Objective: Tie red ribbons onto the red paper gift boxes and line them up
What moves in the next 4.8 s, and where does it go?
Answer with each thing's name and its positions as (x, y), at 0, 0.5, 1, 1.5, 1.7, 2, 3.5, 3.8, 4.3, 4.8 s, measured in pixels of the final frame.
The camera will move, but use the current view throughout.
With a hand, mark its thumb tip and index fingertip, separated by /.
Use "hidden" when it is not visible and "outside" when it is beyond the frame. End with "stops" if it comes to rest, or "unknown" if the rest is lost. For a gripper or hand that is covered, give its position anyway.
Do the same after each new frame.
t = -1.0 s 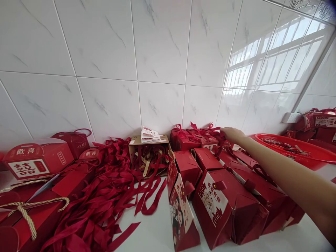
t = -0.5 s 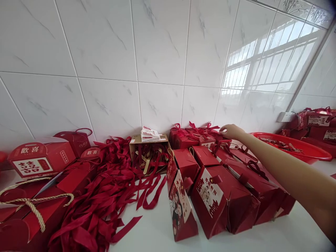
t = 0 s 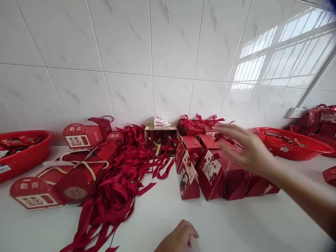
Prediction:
red satin ribbon: (145, 189) (150, 188) (159, 198) (162, 205) (163, 204) (162, 203) (162, 204) (162, 205) (163, 203) (172, 233)
right hand: (218, 144)/(212, 130) (163, 211)/(159, 206) (156, 205)/(154, 206) (164, 210)/(163, 207) (166, 208)/(165, 209) (164, 210)/(162, 215) (163, 211)/(160, 215) (162, 212)/(160, 215) (165, 208)/(163, 213) unknown

